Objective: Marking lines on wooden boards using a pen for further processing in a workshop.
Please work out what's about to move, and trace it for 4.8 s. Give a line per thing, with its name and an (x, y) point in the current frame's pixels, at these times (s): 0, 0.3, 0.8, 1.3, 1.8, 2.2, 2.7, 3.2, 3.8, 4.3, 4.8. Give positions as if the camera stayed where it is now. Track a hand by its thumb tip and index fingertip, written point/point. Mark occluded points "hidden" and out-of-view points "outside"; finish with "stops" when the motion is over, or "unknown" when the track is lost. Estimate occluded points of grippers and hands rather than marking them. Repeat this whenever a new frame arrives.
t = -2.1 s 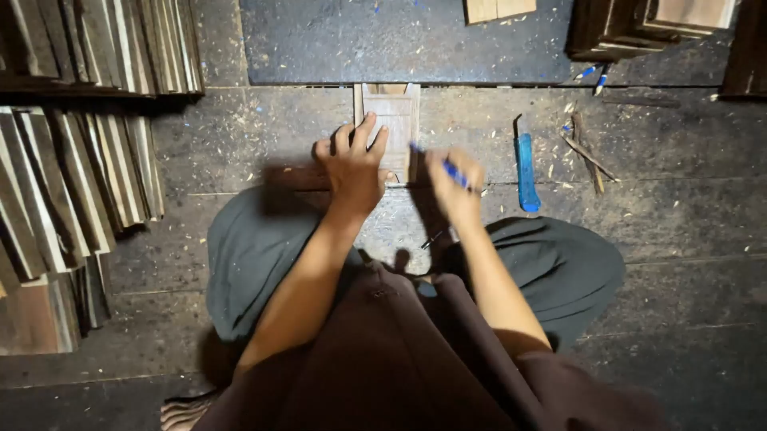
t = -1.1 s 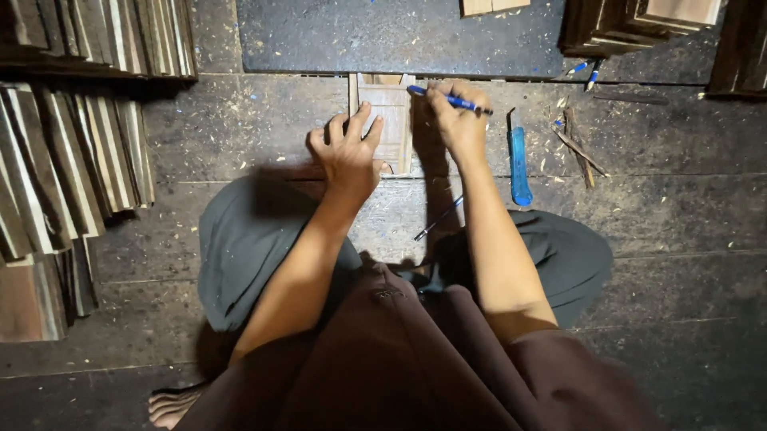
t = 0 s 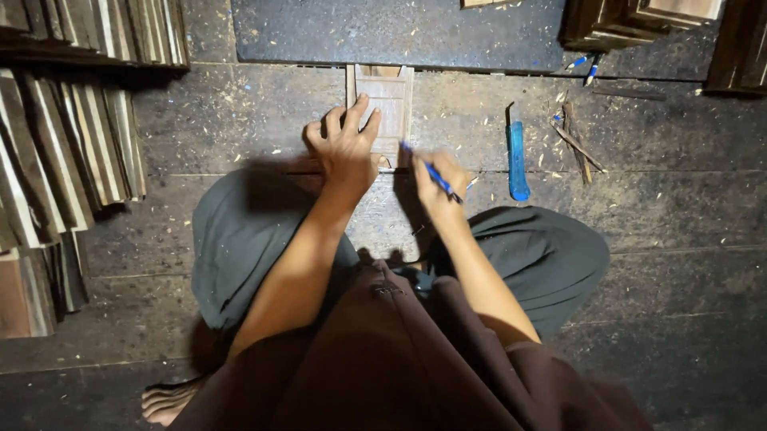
blue pencil: (433, 174) (425, 200) (422, 177) (435, 106) (443, 104) (421, 214) (359, 164) (359, 120) (365, 170) (365, 198) (359, 111)
left hand: (375, 159)/(376, 116) (377, 159)/(376, 116) (376, 155)/(375, 111) (377, 159)/(377, 115) (376, 160)/(376, 116) (379, 149)/(380, 112) (367, 86)/(390, 23) (377, 95)/outside (379, 92)/outside (379, 95)/outside (372, 91)/outside
right hand: (417, 159)/(414, 162) (408, 187)/(404, 188) (412, 168)/(411, 170) (422, 95)/(421, 95) (425, 92)/(427, 98) (403, 204)/(402, 203) (354, 162)/(355, 146) (354, 143)/(349, 114) (360, 159)/(357, 151) (356, 185)/(359, 171) (360, 148)/(354, 109)

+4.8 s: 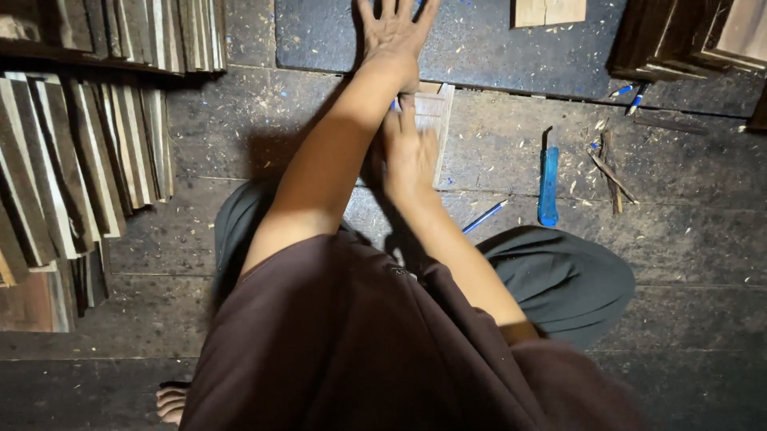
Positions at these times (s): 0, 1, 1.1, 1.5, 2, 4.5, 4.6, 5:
blue pencil: (393, 126) (396, 217) (393, 192) (387, 142) (465, 193) (469, 32) (478, 37) (459, 79)
left hand: (408, 105)/outside (414, 110)/outside (414, 113)/(421, 15) (401, 95)/outside (383, 87)/(419, 64) (384, 138)/(409, 109) (364, 133)/(403, 106) (419, 179)/(414, 118)
right hand: (390, 162)/(388, 123) (393, 197)/(394, 196) (389, 179)/(392, 182) (399, 141)/(389, 126) (449, 179)/(446, 185) (447, 62)/(447, 56) (447, 62)/(453, 57) (432, 68)/(438, 79)

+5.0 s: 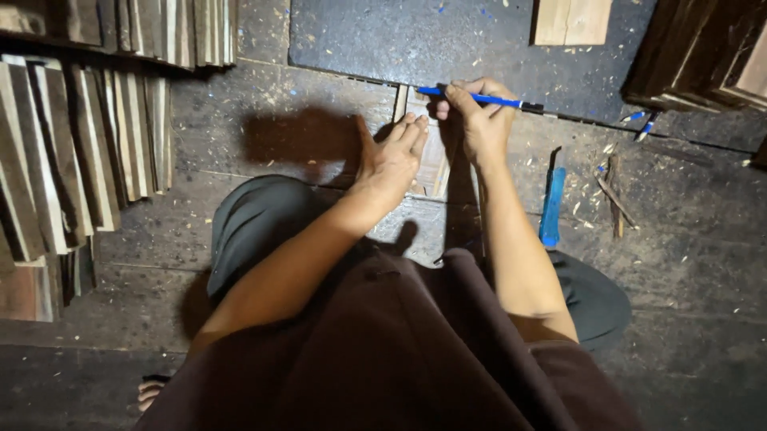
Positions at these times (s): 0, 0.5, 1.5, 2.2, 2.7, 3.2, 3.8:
blue pencil: (476, 98) (499, 44) (419, 244) (434, 243) (428, 242) stops
left hand: (424, 190)/(424, 128) (420, 132)/(424, 113) (391, 157)/(427, 122) (401, 156)/(425, 122) (415, 143)/(428, 120) (401, 154)/(426, 124) (402, 152)/(426, 124)
right hand: (449, 84)/(455, 96) (465, 74)/(469, 69) (408, 228)/(406, 237) (428, 228)/(429, 229) (419, 231)/(417, 219) (414, 226)/(413, 224) (414, 227)/(413, 225)

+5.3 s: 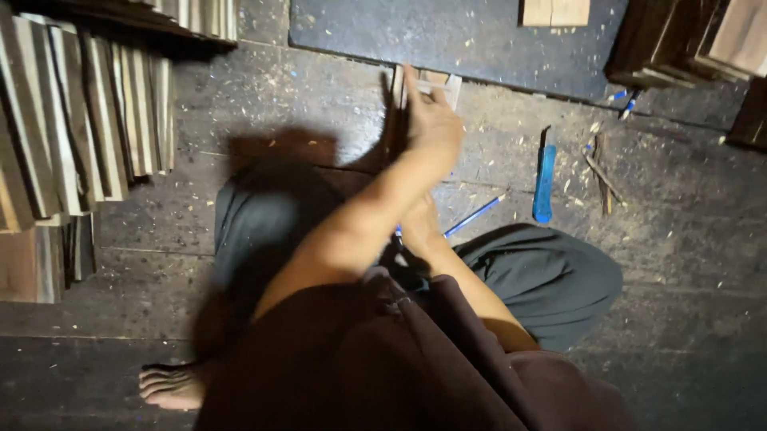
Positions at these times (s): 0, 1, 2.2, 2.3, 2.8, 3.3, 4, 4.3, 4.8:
blue pencil: (399, 231) (394, 142) (431, 165) (443, 159) (481, 162) (485, 171) (494, 189) (493, 195) (515, 195)
thin notched template: (425, 123) (428, 119) (482, 144) stops
wooden board with orange streak: (423, 122) (423, 122) (425, 121) (422, 119) (423, 133) (419, 138) (61, 320) (6, 296) (32, 281)
left hand: (438, 155)/(441, 121) (469, 140)/(451, 105) (399, 147)/(390, 111) (394, 141)/(386, 112) (385, 128)/(385, 119) (372, 143)/(372, 112) (9, 327)/outside (77, 266)/outside (76, 238)/outside
right hand: (399, 200)/(396, 181) (380, 228)/(385, 211) (439, 172)/(447, 155) (436, 171)/(443, 154) (454, 165)/(457, 155) (458, 178)/(461, 164) (470, 196)/(471, 187) (471, 200)/(472, 190) (487, 193)/(490, 186)

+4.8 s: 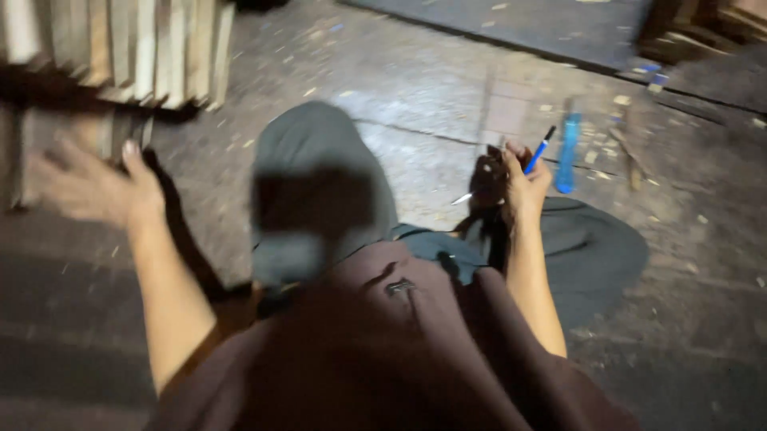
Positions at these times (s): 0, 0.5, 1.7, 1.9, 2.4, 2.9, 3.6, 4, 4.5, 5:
blue pencil: (537, 153) outside (493, 176) (494, 139) (448, 131) (514, 125) (445, 109) (454, 124) (454, 114) (454, 124)
thin notched template: (508, 108) (508, 108) (508, 108) (508, 108) (508, 108) (509, 106) (443, 79) stops
wooden board with dark grain: hidden outside (508, 74) (457, 91) (432, 93) (438, 84) stops
left hand: (133, 145)/(62, 135) (443, 144)/(438, 97) (433, 83)/(441, 73) (434, 72)/(437, 62) (412, 90)/(409, 65) (416, 133)/(422, 58) (407, 93)/(410, 65) (413, 102)/(416, 65) (418, 104)/(420, 59) (416, 94)/(416, 59)
right hand: (509, 151)/(513, 145) (716, 7)/outside (564, 132)/(501, 121) (457, 135)/(480, 120) (430, 141)/(450, 121) (479, 141)/(523, 119) (421, 110)/(457, 99) (439, 126)/(456, 113) (439, 115)/(456, 105) (436, 123)/(464, 107)

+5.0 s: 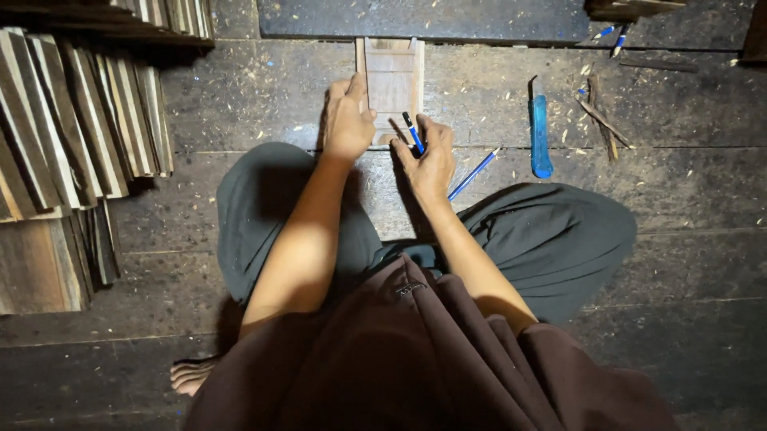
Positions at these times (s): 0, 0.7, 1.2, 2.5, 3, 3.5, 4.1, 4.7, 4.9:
blue pencil: (415, 135) (468, 131) (463, 131) (460, 129) (461, 127) (462, 124) (541, 140) (507, 130) (497, 125)
thin notched template: (391, 90) (444, 92) (442, 89) (440, 91) (441, 87) (444, 83) (442, 87) stops
wooden board with dark grain: (391, 92) (442, 94) stops
left hand: (370, 111)/(362, 74) (436, 149)/(423, 85) (415, 148)/(418, 86) (411, 150)/(418, 84) (415, 155)/(419, 83) (425, 150)/(423, 80) (438, 136)/(437, 87) (428, 129)/(428, 90) (428, 133)/(428, 91)
right hand: (395, 139)/(422, 116) (447, 141)/(464, 122) (445, 137)/(459, 123) (441, 134)/(459, 115) (441, 136)/(457, 117) (442, 135)/(459, 116) (556, 112)/(525, 114) (508, 124)/(506, 122) (489, 112)/(491, 107)

